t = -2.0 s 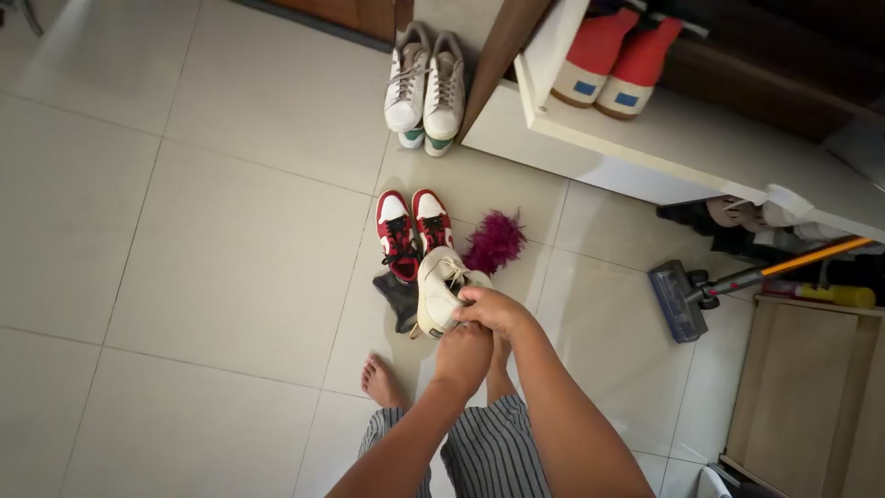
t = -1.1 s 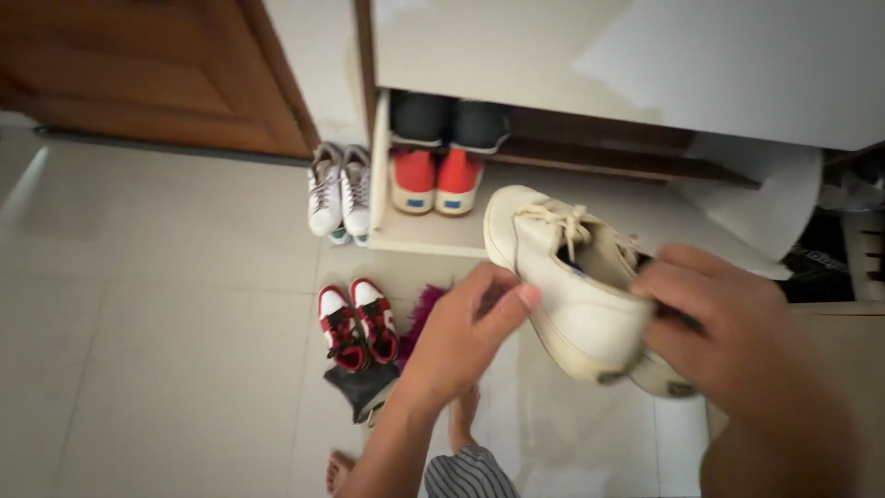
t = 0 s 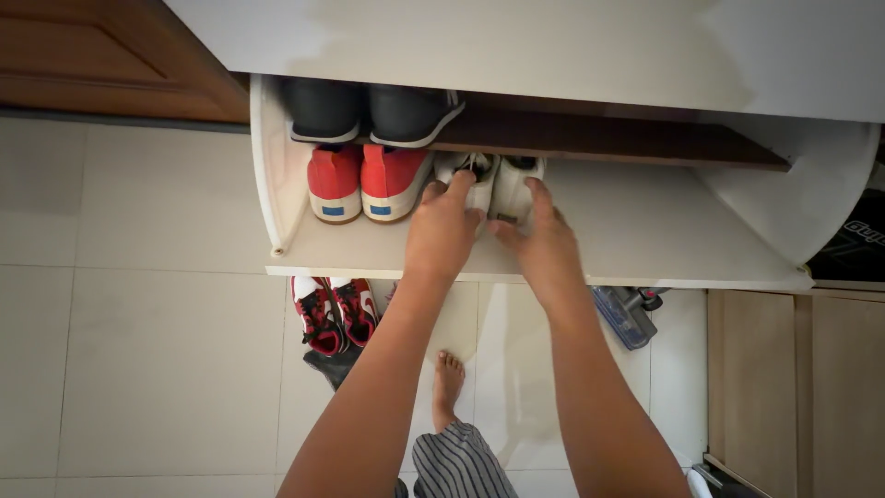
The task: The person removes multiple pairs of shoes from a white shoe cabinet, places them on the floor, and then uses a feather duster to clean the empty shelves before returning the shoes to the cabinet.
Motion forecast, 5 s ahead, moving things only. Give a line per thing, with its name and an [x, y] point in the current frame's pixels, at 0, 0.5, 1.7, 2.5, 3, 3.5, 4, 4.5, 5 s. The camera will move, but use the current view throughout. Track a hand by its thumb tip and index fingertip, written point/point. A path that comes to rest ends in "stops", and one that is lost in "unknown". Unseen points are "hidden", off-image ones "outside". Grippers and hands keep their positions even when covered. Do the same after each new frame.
cream Keds sneaker (left shoe): [466, 187] [463, 186] [504, 164] stops
cream Keds sneaker (right shoe): [514, 191] [503, 196] [565, 165] stops
red, white and black sneaker (left shoe): [315, 315] [315, 315] [315, 315] [323, 320] [303, 357] outside outside [703, 211] [652, 197]
red, white and black sneaker (right shoe): [355, 310] [355, 310] [355, 310] [370, 304] [352, 357] outside outside [855, 235] [763, 201]
left hand: [478, 215]/[469, 180] [469, 197]/[462, 163] [360, 359]/[364, 353] [352, 374]/[353, 372] [341, 380]/[324, 379] outside outside/[857, 398] [716, 250]/[711, 214] [644, 213]/[648, 185]
right hand: [490, 222]/[530, 174] [498, 195]/[518, 167] [383, 346]/[377, 347] [391, 360]/[395, 354] [349, 395]/[371, 371] outside outside [799, 273]/[822, 240] [695, 224]/[721, 197]

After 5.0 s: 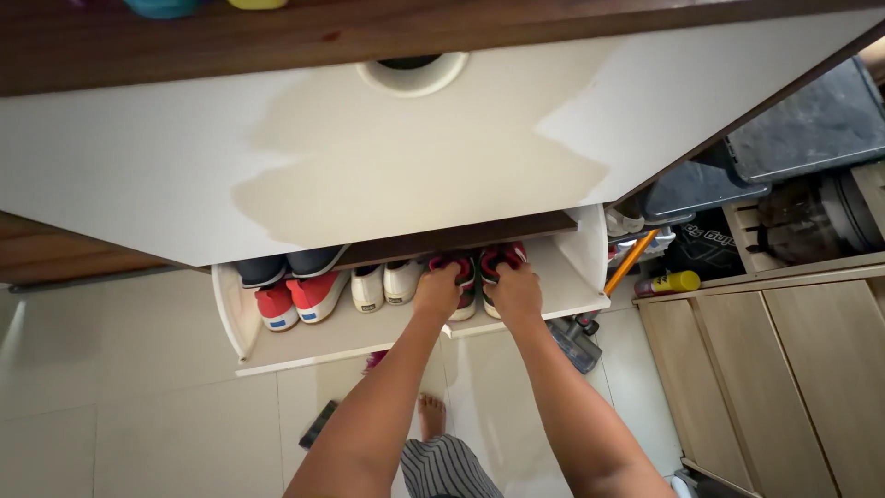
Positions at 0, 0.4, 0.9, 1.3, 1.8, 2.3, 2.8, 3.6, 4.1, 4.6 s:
red, white and black sneaker (right shoe): [503, 273] [494, 264] [490, 262] [487, 265] [513, 263] stops
white Adidas sneaker (left shoe): [314, 274] [314, 274] [314, 274] [314, 274] [314, 274] [314, 274] [314, 274] [372, 295] [242, 315] [163, 412]
white Adidas sneaker (right shoe): [294, 282] [294, 282] [294, 282] [294, 282] [294, 282] [294, 282] [294, 282] [351, 305] [308, 282] [274, 441]
left hand: [457, 288]/[457, 272] [458, 278]/[454, 267] [454, 275]/[450, 266] [458, 277]/[451, 267] [419, 290]/[419, 282] [213, 377]/[220, 378] [228, 379]/[236, 368] [229, 330]/[240, 321] [148, 318]/[153, 307] [33, 468]/[107, 411]
right hand: [486, 289]/[497, 270] [479, 277]/[489, 256] [476, 272]/[486, 254] [478, 273]/[487, 257] [429, 296]/[430, 294] [236, 388]/[238, 391] [271, 345]/[269, 345] [291, 278]/[313, 277] [219, 307]/[224, 303] [69, 461]/[60, 438]

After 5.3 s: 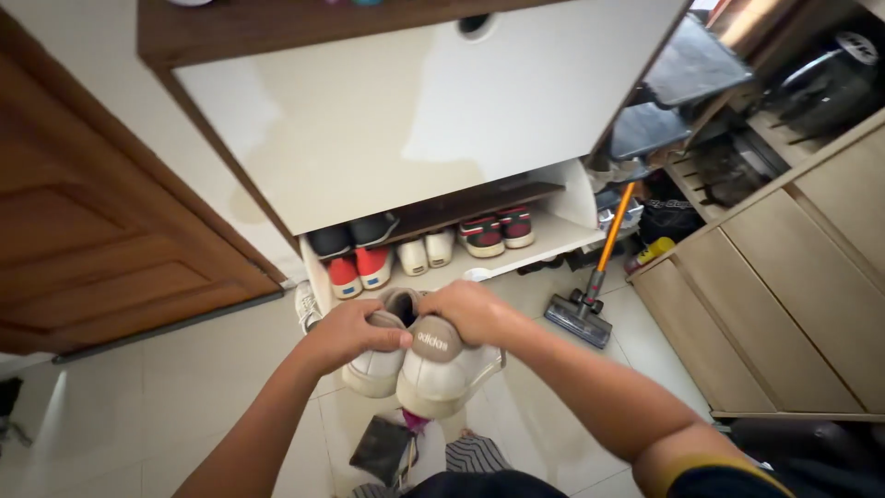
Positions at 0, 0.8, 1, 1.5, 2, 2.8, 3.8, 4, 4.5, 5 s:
white Adidas sneaker (left shoe): [380, 346] [452, 350] [450, 309] [443, 228] [431, 221] [428, 220] [427, 231] stops
white Adidas sneaker (right shoe): [445, 362] [516, 360] [514, 307] [496, 215] [473, 211] [469, 208] [462, 220] stops
left hand: [406, 342]/[393, 331] [470, 348]/[447, 336] [473, 324]/[441, 315] [470, 250]/[448, 250] [448, 230]/[432, 231] [434, 225]/[420, 226] [432, 230]/[397, 227] [433, 232]/[395, 231] [417, 224]/[401, 246] [422, 225]/[400, 247]
right hand: [435, 327]/[426, 320] [520, 362]/[496, 325] [524, 344]/[508, 317] [503, 239]/[491, 235] [469, 221]/[459, 220] [468, 230]/[452, 206] [455, 228]/[467, 207] [449, 235]/[462, 208] [453, 213]/[475, 213] [455, 213]/[476, 206]

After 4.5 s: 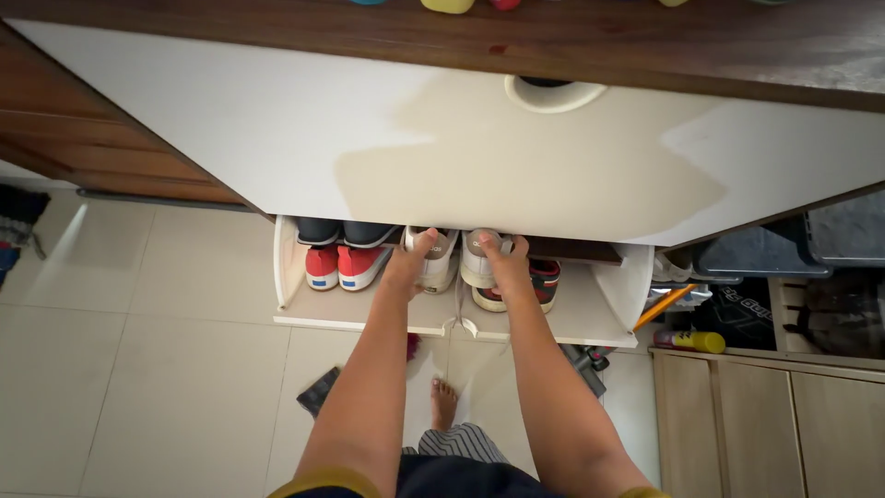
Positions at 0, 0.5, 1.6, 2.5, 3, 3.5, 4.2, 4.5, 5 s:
white Adidas sneaker (left shoe): [434, 257] [436, 258] [433, 254] [434, 252] [434, 253] [443, 236] stops
white Adidas sneaker (right shoe): [484, 257] [487, 259] [489, 257] [492, 254] [489, 255] [491, 244] stops
left hand: [432, 235]/[410, 241] [440, 234]/[411, 240] [432, 224]/[404, 229] [455, 241]/[410, 222] [456, 247]/[414, 222] [436, 304]/[455, 321] [436, 304]/[444, 305] stops
right hand: [483, 238]/[517, 238] [487, 236]/[522, 231] [490, 234]/[519, 231] [473, 244]/[511, 238] [477, 240]/[512, 234] [483, 234]/[528, 219] [492, 230]/[537, 217] [501, 230]/[541, 217] [493, 233]/[524, 214]

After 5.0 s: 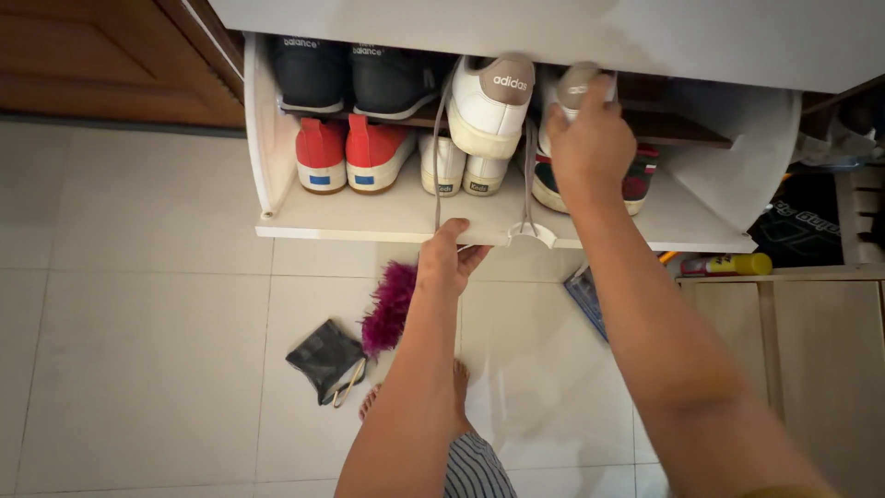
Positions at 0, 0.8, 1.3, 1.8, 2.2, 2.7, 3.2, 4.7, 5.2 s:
white Adidas sneaker (left shoe): [489, 104] [489, 104] [489, 104] [485, 103] [479, 106] [489, 102] [475, 116] [457, 94] [457, 94]
left hand: [462, 222]/[470, 225] [465, 223]/[472, 225] [464, 223]/[472, 225] [467, 223]/[476, 226] [469, 225]/[478, 229] [472, 221]/[481, 224] [466, 230]/[474, 231] [507, 148]/[505, 129] [485, 244]/[491, 264]
right hand: [555, 111]/[607, 76] [553, 121]/[608, 84] [560, 109]/[607, 94] [479, 121]/[513, 71] [489, 115]/[515, 60] [494, 112]/[519, 76] [477, 114]/[497, 81] [533, 145]/[549, 124] [614, 160]/[611, 170]

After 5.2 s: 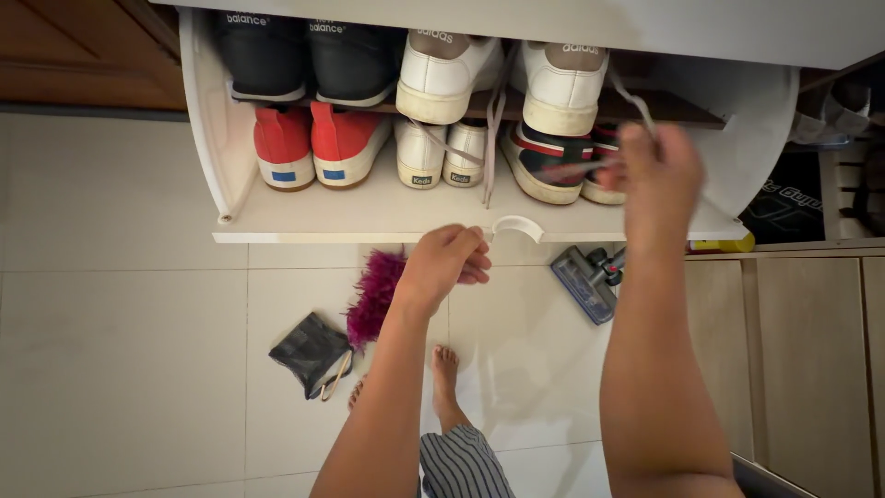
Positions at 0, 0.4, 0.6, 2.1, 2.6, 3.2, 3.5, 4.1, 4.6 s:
white Adidas sneaker (right shoe): [563, 87] [569, 72] [552, 69] [508, 71] [519, 79] [519, 79] [519, 79] hidden hidden
left hand: [476, 230]/[483, 251] [444, 218]/[457, 228] [455, 215]/[471, 223] [466, 210]/[478, 215] [458, 219]/[471, 219] [451, 212]/[460, 214] [392, 247]/[407, 246] [242, 304]/[254, 295] [222, 270]/[232, 253]
right hand: [614, 137]/[610, 147] [542, 76]/[628, 31] [529, 68]/[607, 35] [510, 107]/[569, 37] [548, 170]/[595, 151] [579, 170]/[595, 156] [397, 252]/[401, 244] [249, 293]/[252, 291] [292, 223]/[291, 217]

